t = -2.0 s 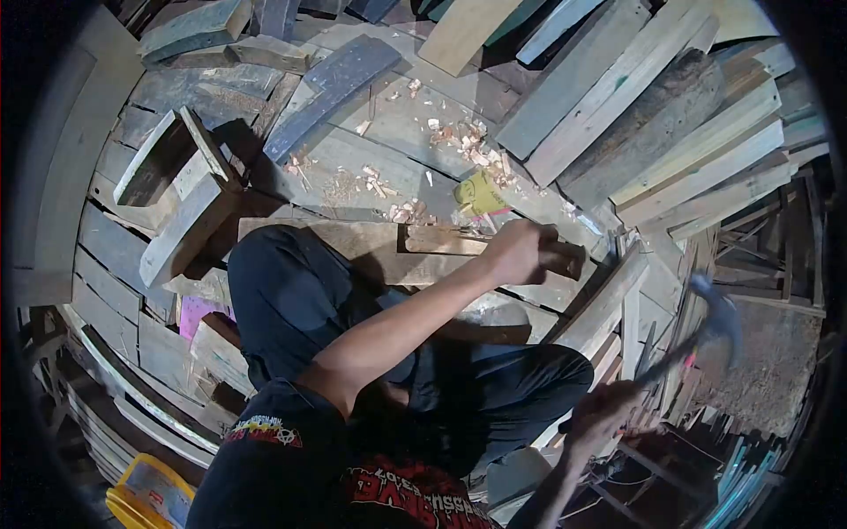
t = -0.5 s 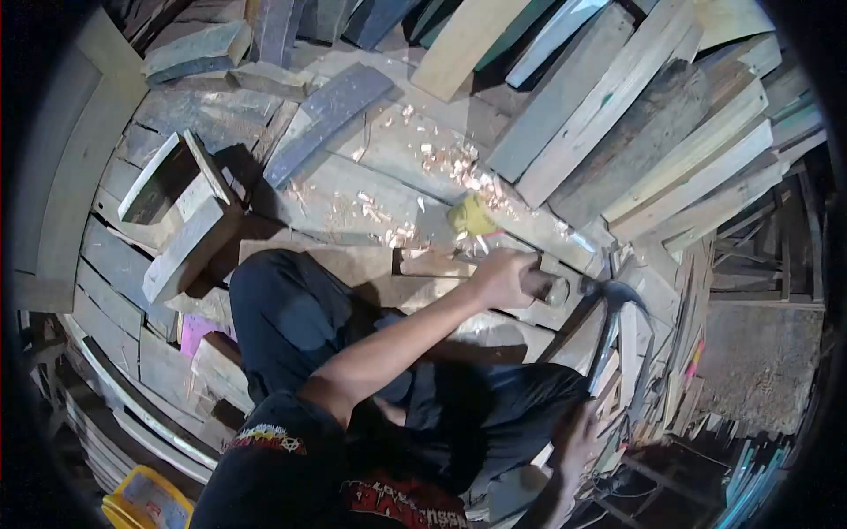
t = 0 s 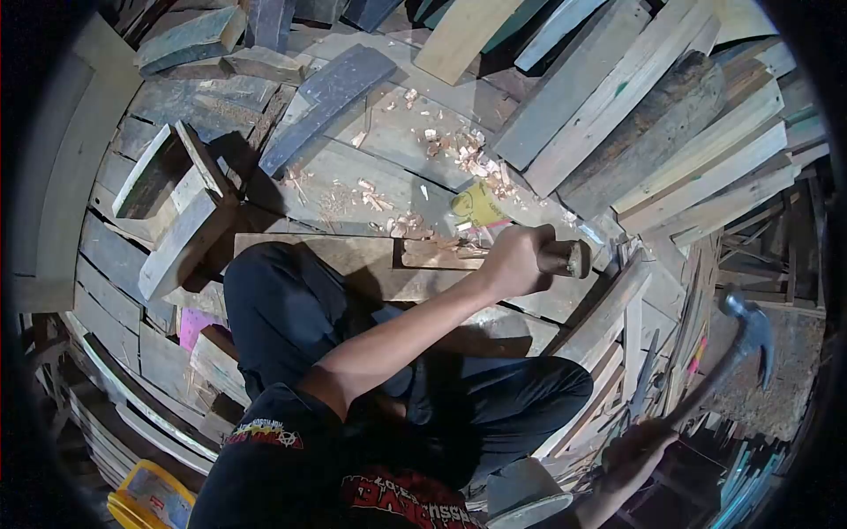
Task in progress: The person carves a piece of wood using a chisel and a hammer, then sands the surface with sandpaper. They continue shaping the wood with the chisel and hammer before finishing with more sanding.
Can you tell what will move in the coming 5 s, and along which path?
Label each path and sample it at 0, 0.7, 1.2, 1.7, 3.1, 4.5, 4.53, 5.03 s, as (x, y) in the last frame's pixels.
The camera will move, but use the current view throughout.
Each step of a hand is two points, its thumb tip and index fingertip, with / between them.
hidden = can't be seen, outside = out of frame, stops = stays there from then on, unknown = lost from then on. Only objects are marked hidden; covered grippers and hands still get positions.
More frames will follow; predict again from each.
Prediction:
metal claw hammer: (724, 366) (637, 332) (621, 328) (611, 327) (746, 340) (617, 325) (619, 327) (644, 333)
left hand: (546, 267)/(552, 255) (549, 264)/(548, 259) (548, 277)/(544, 266) (543, 288)/(548, 253) (549, 260)/(544, 245) (535, 270)/(536, 248) stops
right hand: (681, 432)/(647, 432) (602, 401)/(592, 403) (578, 405)/(585, 399) (586, 406)/(595, 393) (704, 402)/(676, 399) (594, 407)/(594, 403) (596, 407)/(595, 404) (606, 416)/(617, 401)

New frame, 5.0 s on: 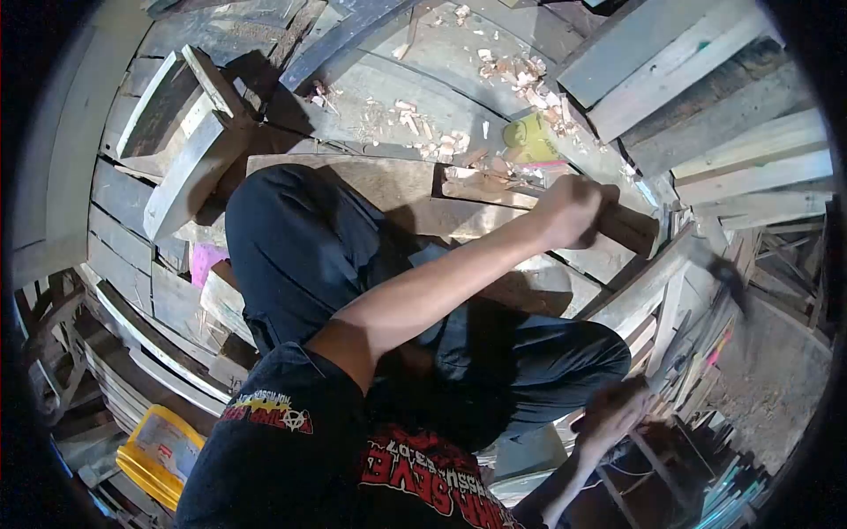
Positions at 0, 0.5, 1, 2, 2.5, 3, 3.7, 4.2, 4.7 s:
metal claw hammer: (701, 324) (749, 419) (752, 468) (654, 367) (634, 379) (554, 270) (542, 255) (544, 265) (535, 231)
wooden-handled chisel: (602, 218) (602, 220) (599, 222) (533, 274) (517, 311) (479, 376) (484, 434) (497, 225) (531, 332)
left hand: (597, 219)/(601, 201) (598, 230)/(605, 203) (595, 227)/(598, 206) (538, 302)/(554, 274) (524, 338)/(541, 305) (487, 381)/(504, 372) (477, 441)/(504, 432) (521, 243)/(528, 224) (529, 340)/(559, 325)
right hand: (646, 409)/(658, 392) (684, 428)/(676, 409) (704, 464)/(697, 432) (618, 433)/(595, 418) (605, 415)/(577, 424) (544, 293)/(526, 280) (524, 280)/(509, 275) (524, 289)/(518, 303) (514, 275)/(504, 267)

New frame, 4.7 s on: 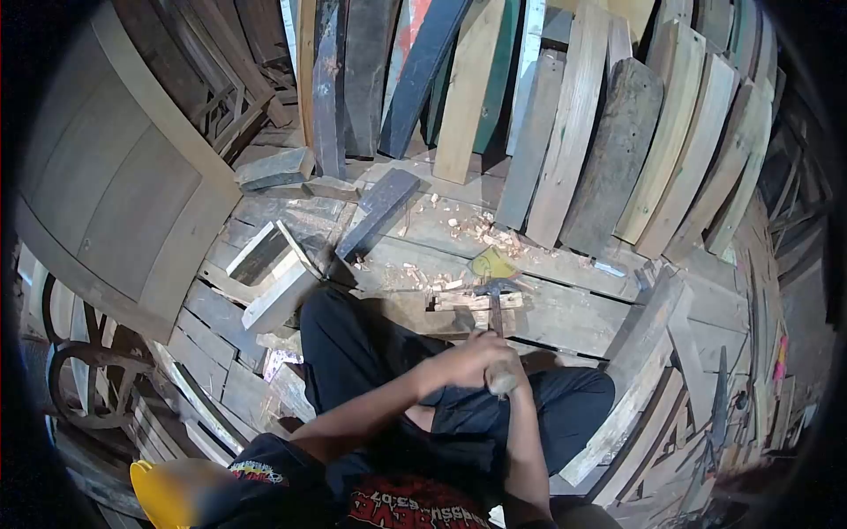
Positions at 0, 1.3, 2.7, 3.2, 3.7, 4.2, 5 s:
metal claw hammer: (496, 316) (512, 317) (518, 339) (691, 304) (730, 319) (737, 307) (658, 330)
wooden-handled chisel: (491, 365) (456, 327) (494, 278) (499, 283) (500, 285) stops
left hand: (493, 374)/(509, 355) (460, 336)/(461, 313) (513, 292)/(501, 275) (515, 292)/(508, 276) (513, 295)/(505, 276) (515, 298)/(507, 282) (517, 296)/(510, 281)
right hand: (489, 348)/(485, 349) (516, 340)/(512, 366) (529, 345)/(520, 371) (633, 355)/(615, 358) (658, 390)/(638, 381) (672, 397)/(646, 403) (598, 386)/(592, 384)

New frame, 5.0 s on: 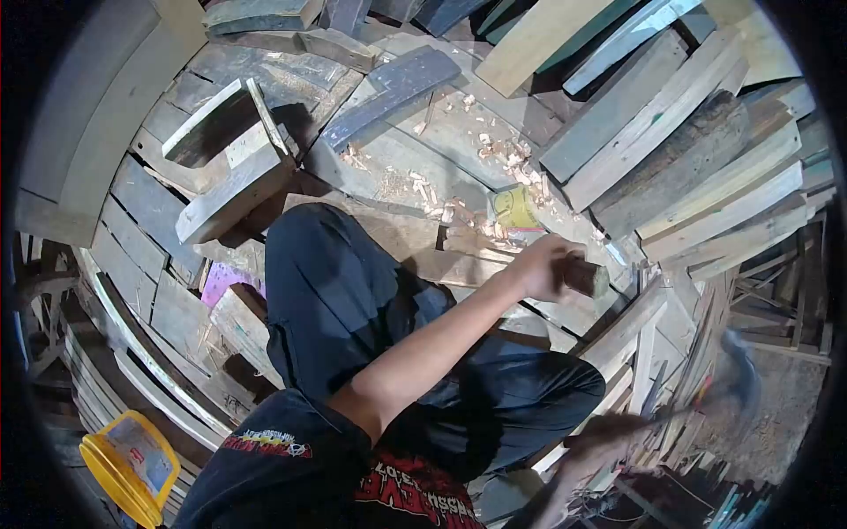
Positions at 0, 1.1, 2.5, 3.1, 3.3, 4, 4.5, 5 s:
metal claw hammer: (699, 399) (719, 429) (636, 355) (621, 344) (649, 312) (546, 247) (590, 277) (590, 277)
wooden-handled chisel: (565, 271) (564, 272) (551, 278) (547, 275) (539, 274) (518, 264) (561, 289) (528, 309)
left hand: (576, 289)/(573, 267) (572, 285)/(567, 269) (567, 296)/(565, 268) (566, 294)/(563, 269) (555, 300)/(555, 268) (462, 295)/(457, 220) (465, 293)/(462, 220) (460, 287)/(463, 222)
right hand: (636, 426)/(621, 413) (649, 443)/(641, 423) (598, 413)/(588, 411) (600, 400)/(580, 406) (632, 348)/(611, 358) (552, 277)/(551, 282) (567, 301)/(558, 288) (529, 332)/(535, 302)

